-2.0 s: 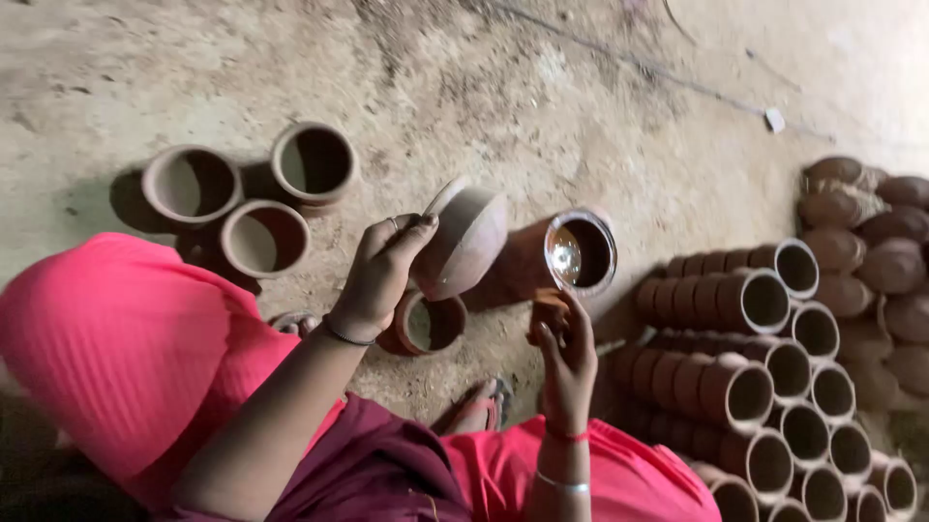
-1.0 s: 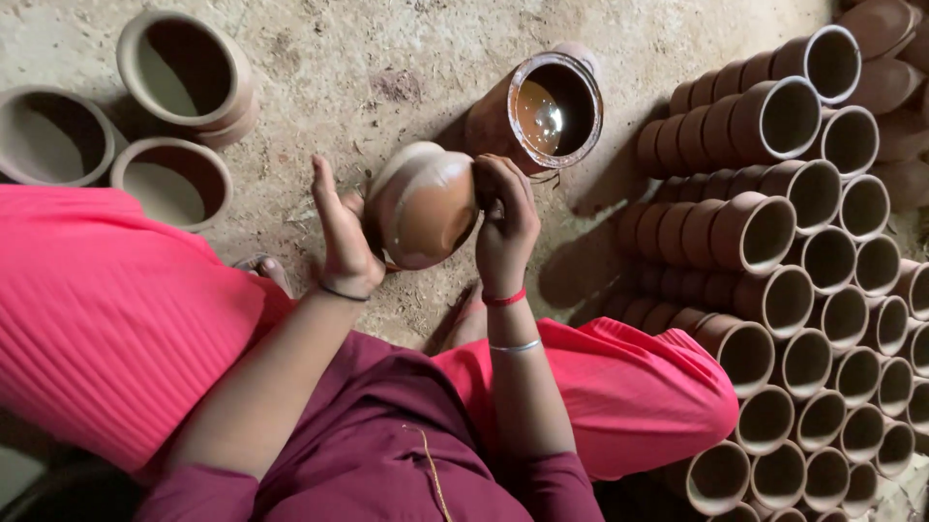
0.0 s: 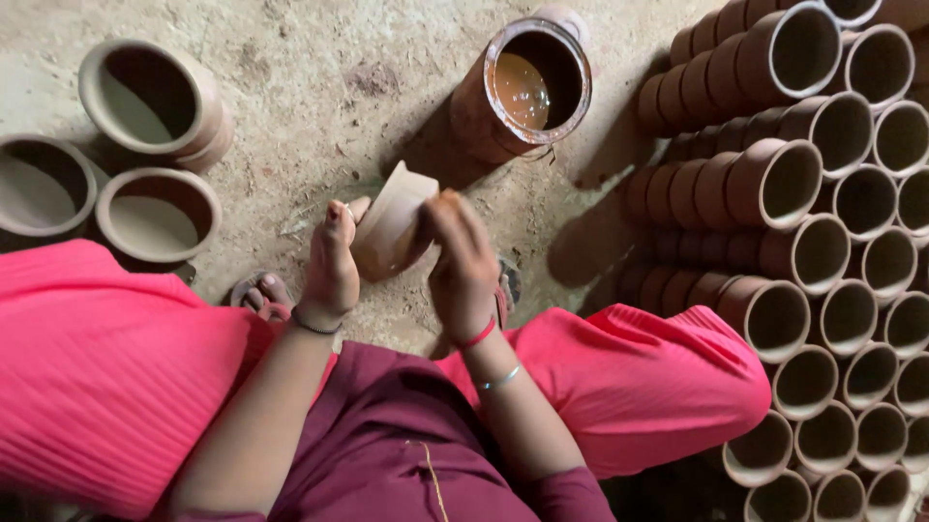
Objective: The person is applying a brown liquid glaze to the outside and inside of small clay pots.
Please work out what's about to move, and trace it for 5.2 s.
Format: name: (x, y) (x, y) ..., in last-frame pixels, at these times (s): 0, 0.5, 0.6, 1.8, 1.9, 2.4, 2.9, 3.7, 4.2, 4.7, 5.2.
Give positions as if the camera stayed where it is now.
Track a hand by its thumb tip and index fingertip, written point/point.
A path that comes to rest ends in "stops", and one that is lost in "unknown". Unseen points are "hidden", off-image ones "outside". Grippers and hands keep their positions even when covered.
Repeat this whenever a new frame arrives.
small clay pot: (395, 222) (373, 214) (372, 219) (372, 242) (388, 248) (360, 205) (395, 213) (394, 232) (397, 254) (380, 213) (377, 196)
glaze-soaked brown rag: (440, 207) (405, 230) (390, 245) (400, 241) (449, 200) (397, 259) (386, 279) (429, 219) (419, 234) (404, 236) (416, 223)
left hand: (329, 211)/(367, 202) (309, 183)/(364, 168) (311, 187)/(372, 183) (319, 190)/(395, 210) (318, 203)/(396, 209) (281, 195)/(318, 170) (320, 192)/(371, 185) (359, 225)/(386, 221) (359, 194)/(436, 230) (343, 197)/(392, 189) (330, 210)/(394, 183)
right hand: (439, 233)/(422, 199) (448, 235)/(433, 195) (446, 241)/(423, 204) (413, 258)/(391, 243) (446, 231)/(438, 202) (412, 276)/(386, 256) (399, 297)/(370, 286) (447, 245)/(421, 213) (432, 245)/(415, 218) (410, 250)/(397, 226) (419, 236)/(411, 210)

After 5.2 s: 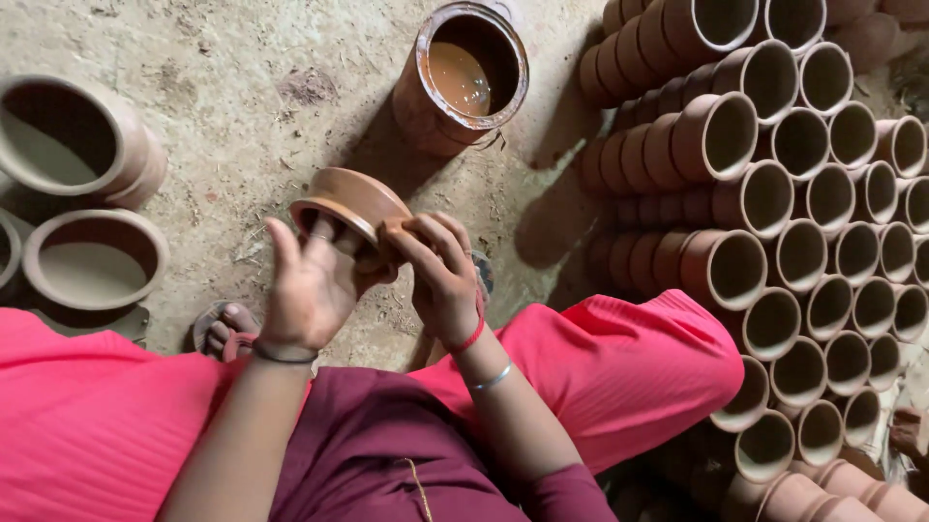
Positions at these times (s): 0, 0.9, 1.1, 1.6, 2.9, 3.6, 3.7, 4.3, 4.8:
small clay pot: (353, 215) (367, 207) (360, 212) (355, 194) (372, 236) (391, 232) (391, 232) (376, 227) (372, 224)
glaze-soaked brown rag: (395, 236) (417, 247) (402, 206) (408, 218) (428, 265) (337, 251) (371, 284) (415, 195) (368, 183)
left hand: (306, 233)/(372, 199) (297, 221)/(360, 177) (402, 265)/(397, 211) (368, 251)/(385, 188) (370, 208)/(385, 205) (280, 205)/(313, 206) (280, 204)/(313, 204) (357, 218)/(336, 204) (321, 195)/(340, 203)
right hand: (400, 249)/(387, 225) (415, 254)/(409, 239) (406, 236)/(396, 210) (419, 234)/(404, 212) (425, 257)/(425, 245) (351, 272)/(336, 249) (376, 299)/(369, 276) (429, 224)/(396, 202) (376, 218)/(363, 182)

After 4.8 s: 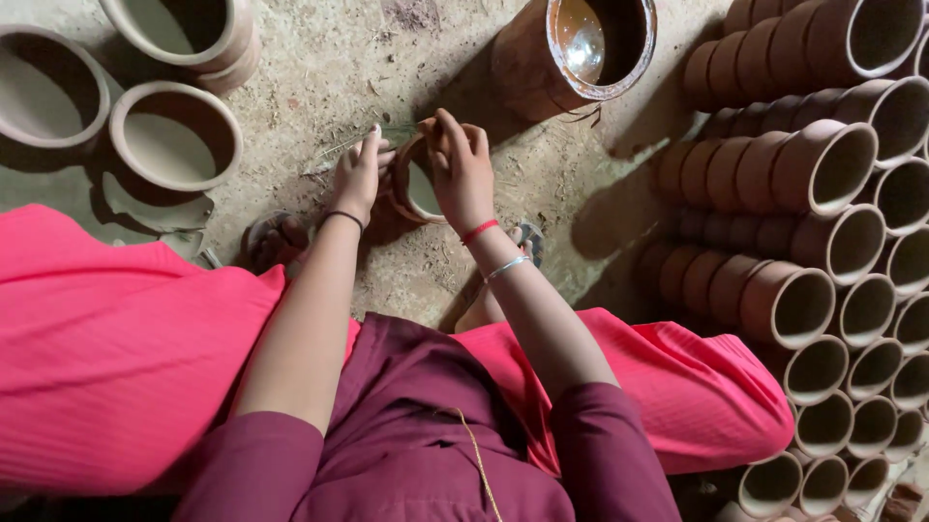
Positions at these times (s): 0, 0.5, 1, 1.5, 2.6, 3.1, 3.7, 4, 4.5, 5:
small clay pot: (428, 177) (428, 177) (476, 183) (654, 109) (738, 210) stops
small clay pot: (176, 136) (176, 136) (176, 136) (176, 136) (176, 136) (176, 136) (275, 134) (387, 105) (406, 222) (407, 211)
glaze-soaked brown rag: (434, 128) (519, 192) hidden hidden (653, 74) (626, 57) (673, 76) (653, 97) (654, 93) (641, 98)
left hand: (372, 131)/(385, 143) (373, 129)/(387, 143) (372, 145)/(378, 152) (372, 162)/(366, 157) (334, 162)/(288, 131) (308, 199)/(256, 173) (293, 150)/(282, 144) (342, 117)/(355, 112) (408, 178)/(411, 183) (426, 183)/(428, 195)
right hand: (435, 167)/(431, 125) (510, 190)/(511, 189) (495, 178)/(503, 170) (617, 137)/(610, 149) (687, 50)/(677, 63) (638, 65)/(635, 39) (688, 91)/(692, 49) (670, 90)/(658, 73) (646, 87)/(652, 80) (636, 98)/(641, 80)

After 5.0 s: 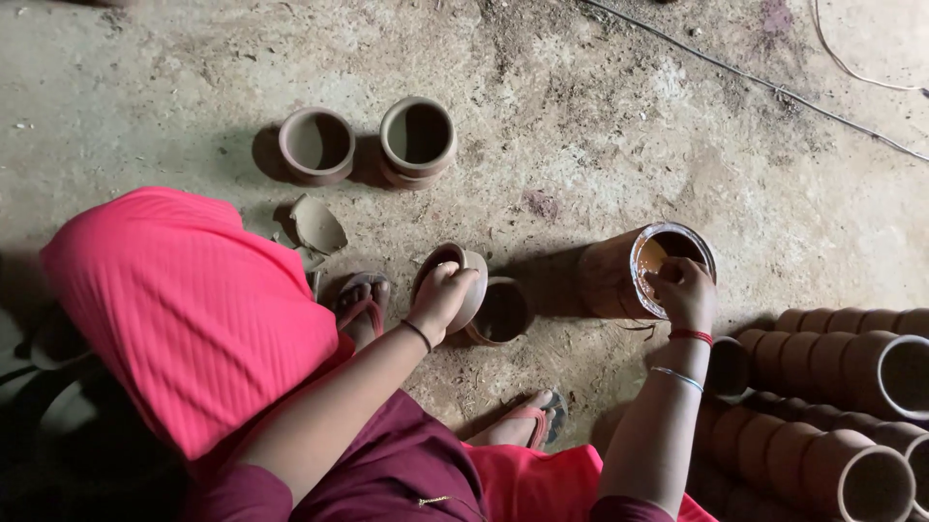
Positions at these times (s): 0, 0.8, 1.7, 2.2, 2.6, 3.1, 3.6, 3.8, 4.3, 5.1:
small clay pot: (451, 287) (460, 288) (503, 265) (502, 281) (507, 276) (491, 269) (488, 274) (487, 287) (479, 289) (476, 312)
glaze-soaked brown rag: (666, 276) (665, 274) (515, 295) (515, 289) (515, 284) (505, 283) (506, 281) (530, 301) (498, 302) (519, 307)
left hand: (473, 271)/(472, 284) (484, 275)/(484, 287) (444, 235)/(471, 233) (450, 240)/(495, 251) (445, 250)/(493, 261) (483, 244)/(495, 272) (475, 251)/(476, 274) (469, 241)/(461, 267) (473, 257)/(479, 282) (473, 258)/(486, 306)
right hand: (661, 274)/(667, 262) (667, 271)/(665, 267) (530, 307)/(523, 281) (523, 299)/(517, 268) (523, 311)/(515, 279) (521, 312)/(520, 279) (514, 310)/(515, 280) (525, 318)/(522, 284) (504, 328)/(496, 293) (515, 317)/(520, 293)

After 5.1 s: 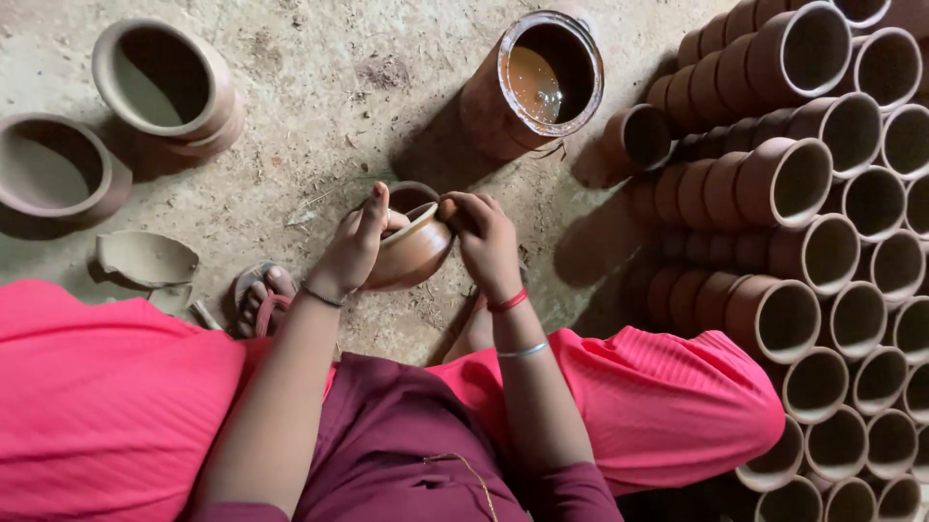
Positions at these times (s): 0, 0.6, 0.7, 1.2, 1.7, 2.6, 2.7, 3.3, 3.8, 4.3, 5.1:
small clay pot: (405, 248) (413, 180) (414, 174) (425, 186) (433, 190) (428, 191) (423, 181) (426, 178) (420, 193) (413, 211) (428, 216)
glaze-soaked brown rag: (450, 210) (451, 193) (442, 225) (464, 220) (465, 206) (459, 186) (459, 196) (473, 219) (474, 207) (468, 236) (400, 256)
left hand: (373, 182)/(413, 221) (406, 245)/(446, 187) (352, 204)/(430, 166) (353, 201)/(426, 166) (430, 241)/(460, 194) (453, 242)/(450, 190) (423, 229)/(443, 175) (408, 217)/(431, 178) (429, 216)/(429, 177) (396, 171)/(412, 176) (331, 168)/(348, 176)
right hand: (450, 222)/(446, 194) (463, 214)/(454, 188) (455, 229)/(446, 211) (464, 224)/(459, 207) (467, 215)/(464, 196) (462, 203)/(461, 180) (462, 209)/(456, 189) (479, 227)/(475, 211) (478, 218)/(480, 194) (462, 231)/(465, 223) (419, 264)/(396, 254)

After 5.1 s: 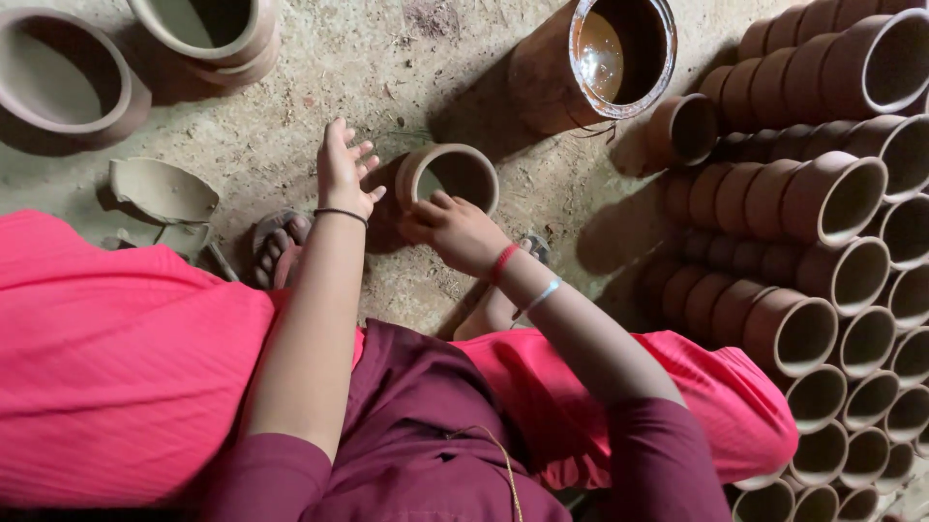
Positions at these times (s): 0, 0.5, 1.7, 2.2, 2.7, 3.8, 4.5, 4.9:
small clay pot: (449, 186) (433, 179) (438, 159) (438, 157) (560, 182) (684, 80) (777, 114) (777, 114)
glaze-soaked brown rag: (414, 226) (420, 131) (523, 205) (484, 210) hidden hidden (661, 19) (639, 57)
left hand: (340, 115)/(354, 125) (399, 153)/(383, 149) (367, 104)/(374, 126) (375, 114)/(379, 128) (352, 120)/(354, 135) (327, 152)/(322, 163) (306, 74)/(293, 52) (293, 61)/(278, 57)
right hand: (433, 237)/(409, 224) (446, 156)/(407, 126) (516, 214)/(510, 199) (468, 175)/(474, 188) (588, 178)/(599, 198) (663, 103)/(656, 111) (669, 30)/(687, 11) (644, 69)/(657, 30)

